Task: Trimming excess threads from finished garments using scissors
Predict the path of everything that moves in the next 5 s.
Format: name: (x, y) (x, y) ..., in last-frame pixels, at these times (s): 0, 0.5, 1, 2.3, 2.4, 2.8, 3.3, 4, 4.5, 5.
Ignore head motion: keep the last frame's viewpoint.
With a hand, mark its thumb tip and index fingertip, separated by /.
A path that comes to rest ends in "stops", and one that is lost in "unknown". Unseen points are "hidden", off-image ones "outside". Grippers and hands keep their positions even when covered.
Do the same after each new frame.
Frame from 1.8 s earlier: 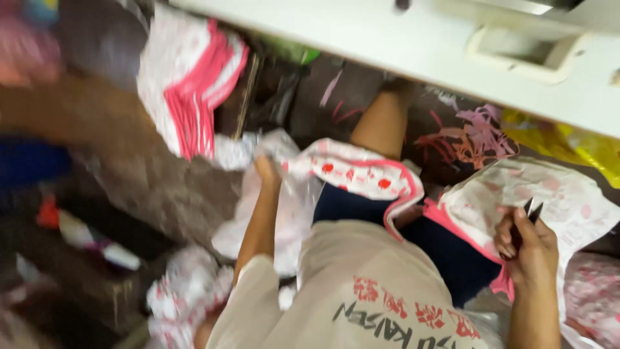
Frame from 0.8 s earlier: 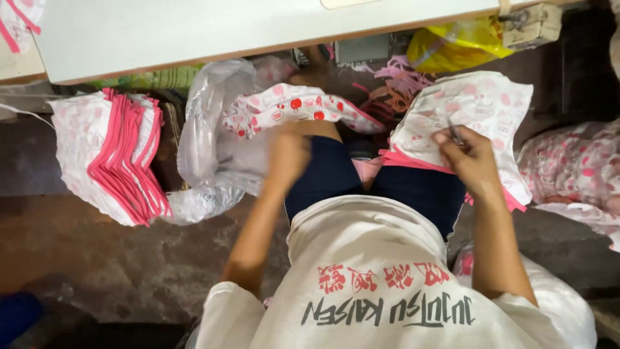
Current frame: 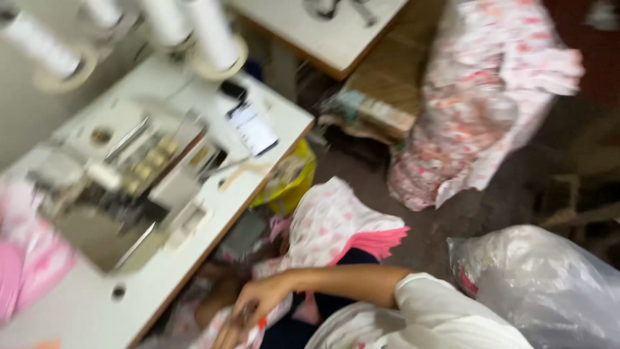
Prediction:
thread snips: hidden hidden hidden (280, 241) (285, 211) (311, 129) (307, 183) (391, 174) (424, 179) (466, 178)
white printed garment with pink trim: (254, 315) (235, 312) (259, 282) (291, 267) (284, 256) (268, 223) (258, 203) (327, 182) (356, 217) (376, 198)
left hand: (249, 333)/(245, 313) (218, 314)/(215, 317) (255, 271)/(257, 265) (265, 275)/(255, 267) (245, 305)/(238, 295) (153, 337)/(153, 339) (254, 268)/(243, 256) (259, 284)/(260, 257) (306, 265)/(302, 251) (264, 284)/(271, 287)
right hand: (248, 323)/(237, 322) (240, 311)/(227, 298) (293, 276)/(277, 257) (277, 260)/(272, 260) (270, 230)/(272, 229) (295, 142)/(300, 155) (282, 176)/(274, 176) (380, 142)/(373, 141) (403, 175)/(410, 179) (441, 153)/(457, 149)

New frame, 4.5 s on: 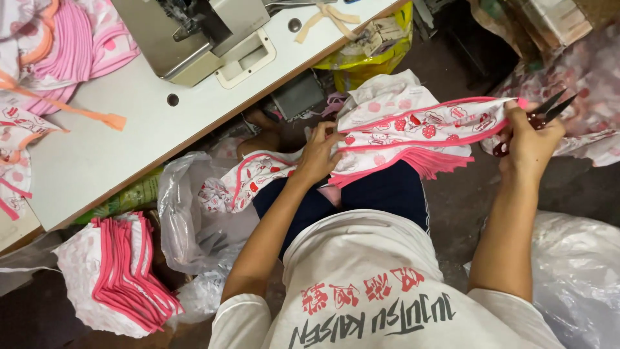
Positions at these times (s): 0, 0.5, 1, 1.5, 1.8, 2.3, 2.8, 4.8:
thread snips: (538, 116) (604, 138) (561, 111) (459, 199) (466, 172) (388, 176) (325, 171) hidden
white printed garment with pink trim: (421, 128) (474, 109) (434, 83) (416, 116) (416, 116) (387, 103) (338, 99) (338, 99)
white printed garment with pink trim: (257, 176) (257, 176) (257, 176) (257, 176) (257, 176) (257, 176) (260, 173) (412, 113)
left hand: (344, 153)/(346, 138) (294, 153)/(300, 158) (293, 139)/(300, 132) (318, 179)/(314, 178) (310, 177)/(309, 175) (312, 164)/(312, 167) (330, 183)/(329, 178) (261, 153)/(256, 155)
right hand: (512, 101)/(519, 110) (598, 89)/outside (533, 99)/(539, 102) (472, 180)/(449, 180) (481, 151)/(462, 158) (394, 154)/(386, 172) (318, 169)/(315, 171) outside

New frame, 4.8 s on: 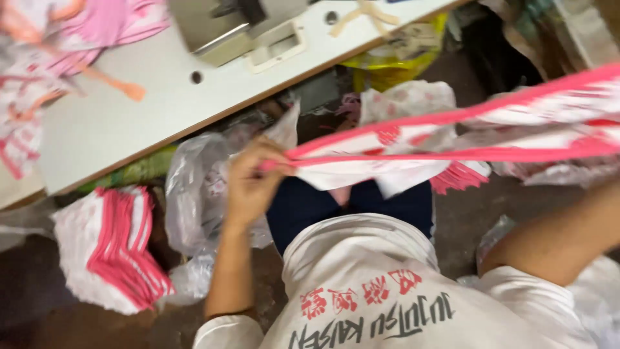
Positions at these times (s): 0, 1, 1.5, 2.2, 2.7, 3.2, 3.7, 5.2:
thread snips: hidden (485, 201) (489, 193) (368, 194) (357, 162) (291, 184) (289, 169) hidden
white printed garment with pink trim: (446, 136) (406, 131) (408, 135) (417, 128) (415, 117) stops
white printed garment with pink trim: hidden (263, 163) (263, 163) (263, 163) (312, 193) (308, 205) (307, 196) (455, 108)
left hand: (302, 162)/(297, 163) (338, 185)/(333, 182) (325, 183)/(323, 182) (338, 179)/(340, 181) (410, 235)/(419, 234) (426, 258)/(424, 254) (414, 260)/(414, 268) (327, 172)/(325, 171)
right hand: (585, 23)/outside (501, 185)/(478, 187) (512, 170)/(488, 177) (375, 174)/(365, 192) (337, 176)/(332, 167) (288, 199)/(290, 197) (294, 185)/(279, 169) unknown

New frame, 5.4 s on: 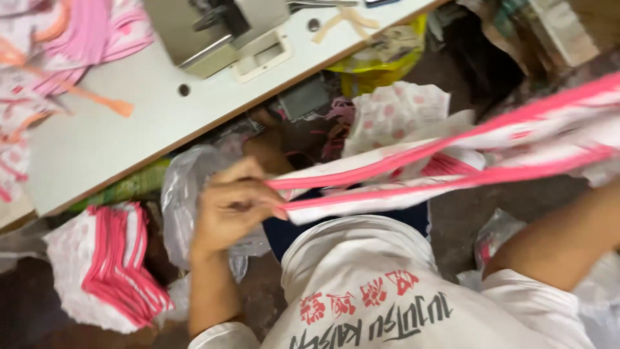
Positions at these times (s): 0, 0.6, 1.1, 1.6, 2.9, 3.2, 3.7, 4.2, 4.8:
thread snips: hidden (499, 180) (482, 188) (491, 180) (464, 133) hidden hidden hidden (76, 220)
stack of pink-trimmed garments: (407, 121) (407, 121) (407, 121) (407, 121) (397, 132) (388, 143) (400, 134) (277, 177) (43, 306)
white printed garment with pink trim: (460, 155) (403, 130) (396, 137) (398, 138) (395, 124) hidden hidden hidden hidden
left hand: (286, 213)/(283, 206) (347, 176)/(343, 175) (341, 189)/(338, 189) (324, 192)/(319, 189) (361, 156)/(361, 144) (362, 150)/(350, 145) (359, 153)/(360, 153) (217, 249)/(216, 237) outside
right hand: (566, 31)/(617, 1) (503, 170)/(495, 178) (496, 170)/(475, 174) (512, 161)/(491, 168) (440, 124)/(450, 130) (428, 152)/(432, 157) (449, 176)/(457, 159) (295, 176)/(297, 174) (64, 235)/(72, 229)

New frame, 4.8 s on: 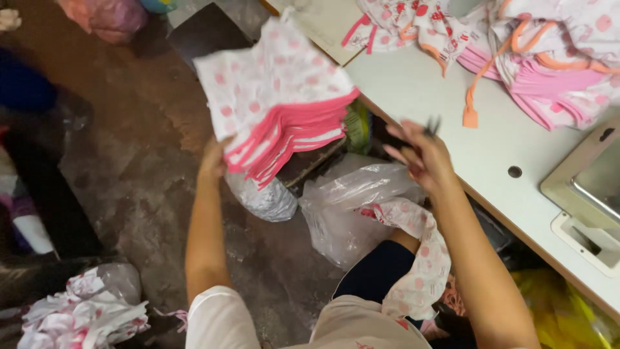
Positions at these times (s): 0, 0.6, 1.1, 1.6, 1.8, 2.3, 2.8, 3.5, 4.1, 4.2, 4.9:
thread snips: (424, 134) (558, 333) hidden hidden hidden hidden hidden hidden hidden hidden outside
stack of pink-trimmed garments: (276, 92) (294, 115) stops
white printed garment with pink trim: (421, 252) (421, 252) (436, 244) (445, 281) (452, 286) (453, 292) outside outside outside outside outside
left hand: (240, 135)/(232, 129) (278, 149)/(272, 136) (443, 342)/(436, 333) outside outside outside outside outside outside (496, 342)/(495, 340) (457, 338)/(459, 337)
right hand: (409, 128)/(407, 128) (547, 314)/(532, 311) (426, 264)/(439, 254) (470, 299)/(471, 297) (470, 278)/(472, 279) (490, 270)/(490, 269) unknown

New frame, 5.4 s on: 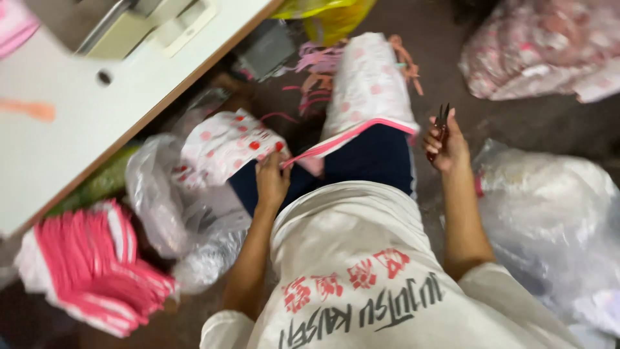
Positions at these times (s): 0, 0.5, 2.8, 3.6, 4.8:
thread snips: (439, 131) (308, 159) hidden hidden (433, 140)
white printed garment with pink trim: (368, 97) (342, 98) (347, 55) hidden hidden
white printed garment with pink trim: (231, 145) (231, 145) (432, 91) (351, 91) (359, 93)
left hand: (289, 166)/(286, 161) (287, 160)/(290, 159) (252, 152)/(260, 153) (303, 154)/(299, 155) (277, 157)/(278, 153)
right hand: (446, 112)/(429, 124) (293, 141)/(295, 156) unknown

